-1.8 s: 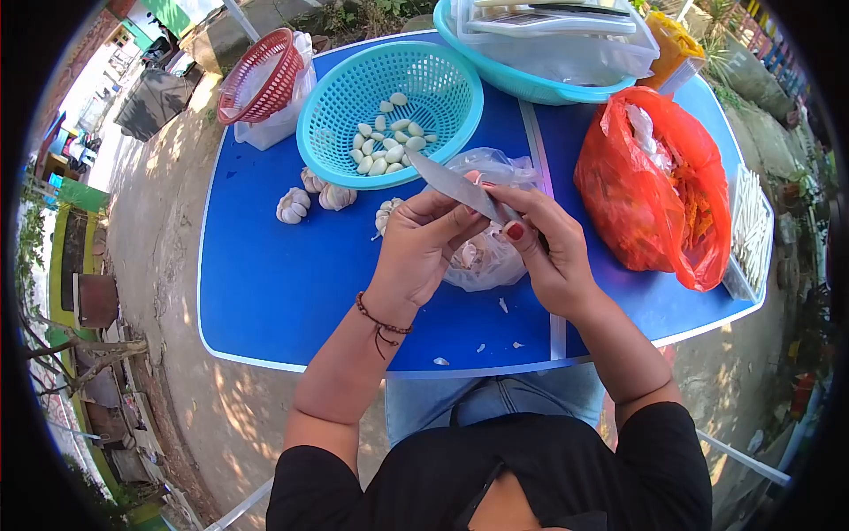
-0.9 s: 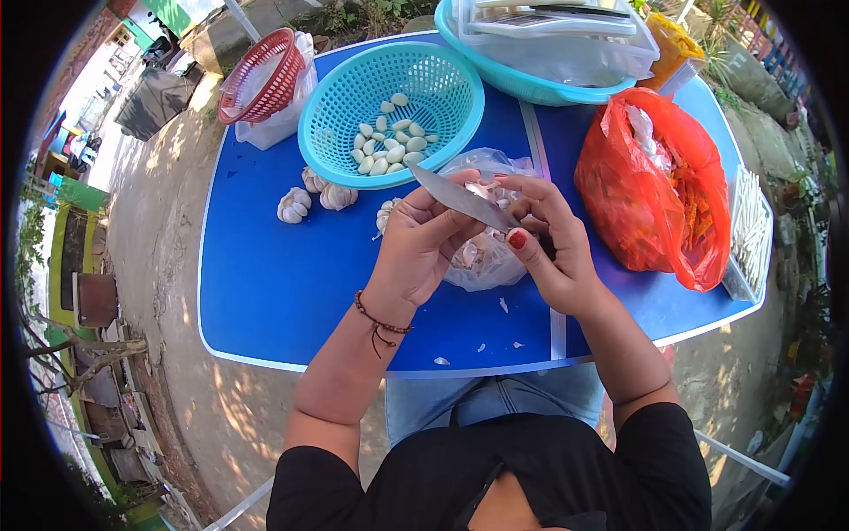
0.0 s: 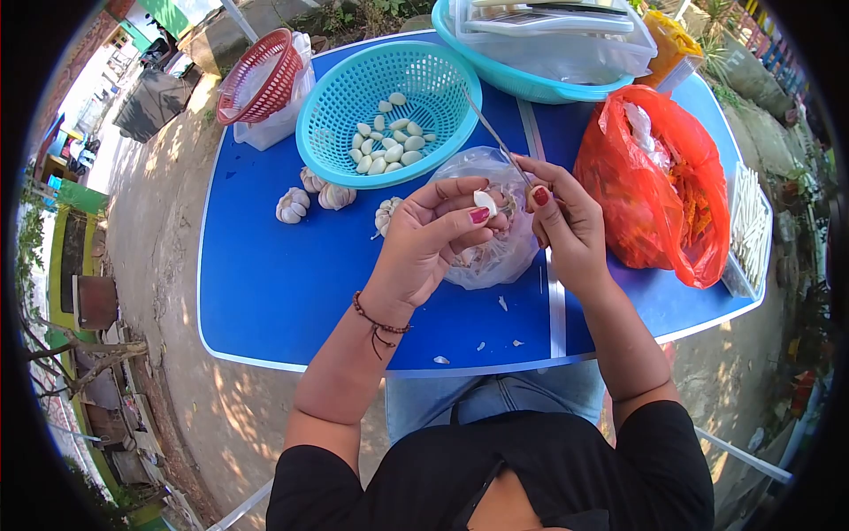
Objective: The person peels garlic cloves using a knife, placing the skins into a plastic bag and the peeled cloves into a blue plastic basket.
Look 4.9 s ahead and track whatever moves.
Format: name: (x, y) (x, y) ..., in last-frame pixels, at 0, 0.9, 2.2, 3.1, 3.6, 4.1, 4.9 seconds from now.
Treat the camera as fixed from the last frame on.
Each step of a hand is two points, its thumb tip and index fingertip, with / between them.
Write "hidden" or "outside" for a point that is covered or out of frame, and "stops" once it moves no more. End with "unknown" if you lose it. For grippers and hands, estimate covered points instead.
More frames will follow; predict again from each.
kitchen knife with wooden handle: (515, 165) (482, 210) (488, 204) (499, 203) (496, 201) (492, 202) (500, 195)
garlic clove: (484, 202) (472, 193) (477, 192) (474, 189) (472, 188) stops
left hand: (472, 211)/(481, 184) (459, 207)/(456, 183) (468, 209)/(463, 189) (468, 203)/(462, 186) (464, 199)/(461, 186) (467, 199)/(463, 186) (460, 196)/(460, 166)
right hand: (532, 195)/(516, 172) (508, 232)/(490, 196) (509, 226)/(487, 188) (519, 213)/(489, 185) (515, 212)/(489, 188) (511, 220)/(487, 195) (516, 203)/(504, 193)

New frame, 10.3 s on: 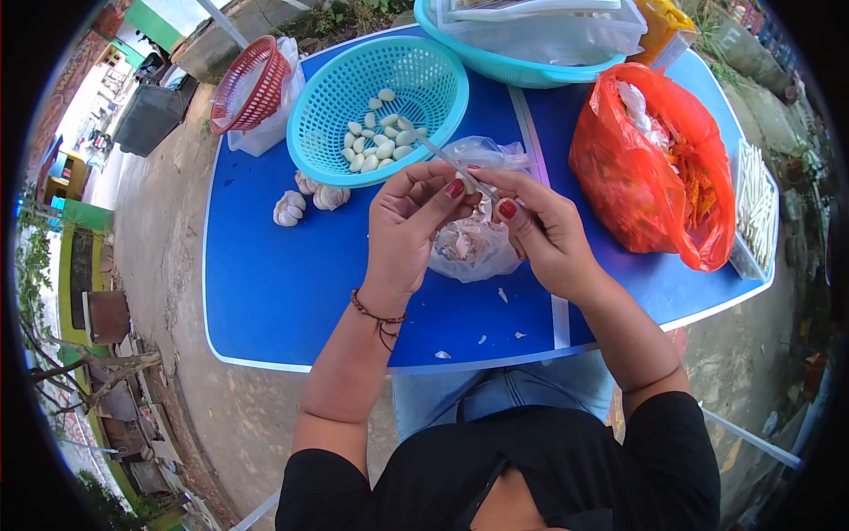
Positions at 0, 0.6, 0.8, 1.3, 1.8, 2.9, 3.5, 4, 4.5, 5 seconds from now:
kitchen knife with wooden handle: (483, 190) (481, 194) (490, 188) (487, 193) (487, 191) (487, 187) (498, 177) (486, 178) (491, 180) (502, 182)
right hand: (504, 208)/(480, 172) (505, 207)/(475, 174) (508, 203)/(478, 170) (502, 207)/(477, 172) (506, 206)/(476, 174) (508, 201)/(478, 173) (522, 188)/(501, 173) (510, 200)/(485, 172) (511, 196)/(485, 172) (525, 183)/(489, 176)

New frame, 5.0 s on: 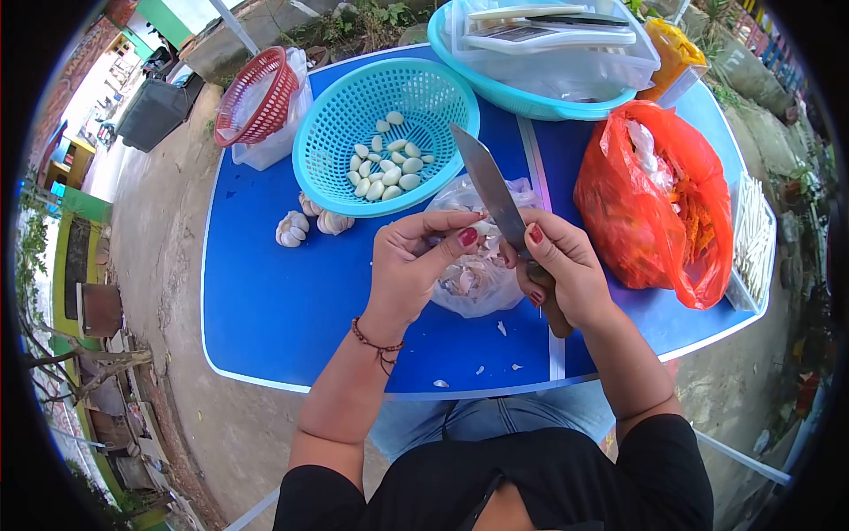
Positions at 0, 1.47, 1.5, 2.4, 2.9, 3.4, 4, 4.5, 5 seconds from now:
kitchen knife with wooden handle: (511, 226) (499, 232) (500, 232) (501, 228) (503, 226) (506, 226) (504, 228) (524, 224) (532, 218)
garlic clove: (480, 228) (465, 215) (464, 213) (470, 214) (465, 219) (469, 221) hidden hidden hidden
left hand: (468, 240)/(472, 217) (457, 225)/(456, 203) (454, 224)/(453, 202) (460, 231)/(455, 205) (453, 227)/(453, 204) (458, 232)/(458, 207) (481, 260)/(495, 233) (474, 249)/(463, 184) (472, 247)/(465, 191)
right hand: (533, 228)/(498, 218) (520, 238)/(488, 217) (519, 239)/(487, 219) (520, 236)/(491, 213) (521, 235)/(492, 209) (525, 228)/(501, 226) (523, 228)/(503, 209) (547, 224)/(501, 210) (549, 217)/(511, 198)

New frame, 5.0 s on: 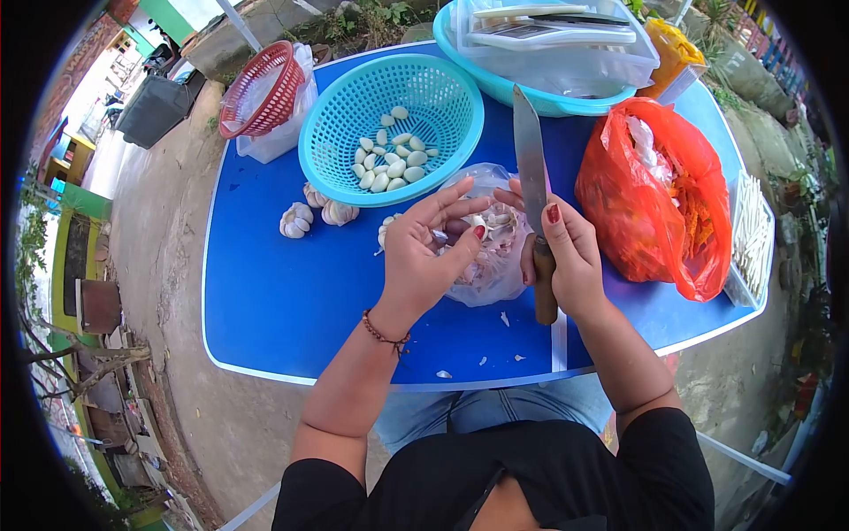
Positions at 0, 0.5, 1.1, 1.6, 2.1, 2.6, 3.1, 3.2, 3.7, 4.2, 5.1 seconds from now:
kitchen knife with wooden handle: (536, 207) (508, 213) (434, 163) (487, 211) (503, 227) (518, 221) (546, 213) (548, 214) (547, 206) (551, 211) (491, 246)
partial garlic bulb: (439, 239) (439, 243) hidden hidden hidden (496, 229) (503, 240) (504, 240) (459, 227) (458, 247) hidden
garlic clove: hidden hidden hidden hidden hidden hidden (520, 225) (523, 224) (506, 220) (513, 240) (482, 221)
left hand: (477, 236)/(471, 181) (476, 228)/(476, 205) (410, 185)/(410, 166) (478, 240)/(485, 224) (490, 236)/(488, 211) (494, 249)/(494, 214) (500, 263)/(503, 228) (503, 259)/(502, 228) (477, 228)/(477, 225) (499, 250)/(505, 236) (466, 220)/(473, 215)
right hand: (553, 205)/(515, 188) (522, 221)/(495, 214) (452, 197)/(453, 166) (516, 240)/(512, 210) (524, 244)/(518, 216) (516, 246)/(519, 220) (523, 246)/(526, 246) (526, 238)/(528, 241) (514, 245)/(524, 223) (507, 253)/(528, 203) (508, 262)/(498, 214)

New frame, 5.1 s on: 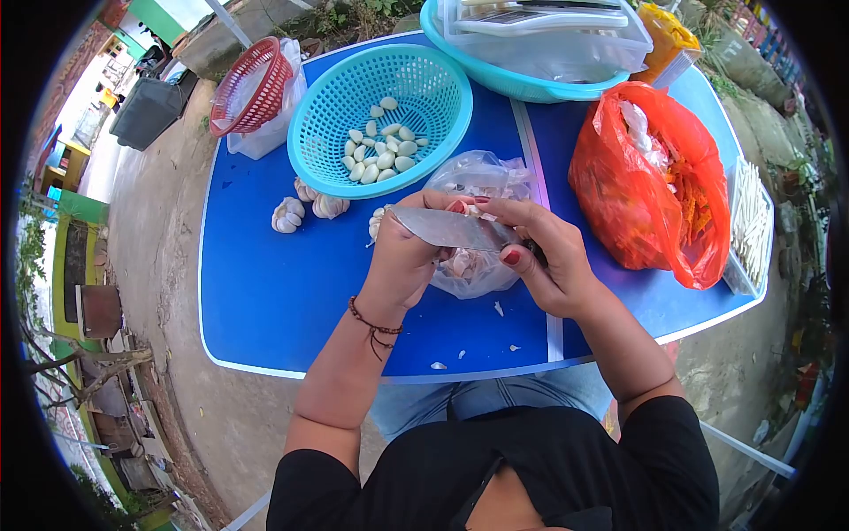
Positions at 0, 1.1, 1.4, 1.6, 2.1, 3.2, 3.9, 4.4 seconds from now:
kitchen knife with wooden handle: (480, 235) (486, 206) (482, 212) (483, 210) (503, 195) (487, 213) (486, 218) (493, 207)
left hand: (454, 209)/(462, 204) (464, 204)/(467, 207) (459, 206)/(464, 204) (462, 211)/(467, 203) (460, 212)/(464, 195) (463, 209)/(473, 190) (474, 224)/(468, 211) (476, 221)/(472, 204)
right hand: (498, 251)/(487, 202) (509, 227)/(488, 216) (504, 229)/(488, 218) (508, 229)/(489, 219) (523, 217)/(504, 196) (508, 230)/(490, 210) (511, 236)/(490, 205) (519, 228)/(491, 204)

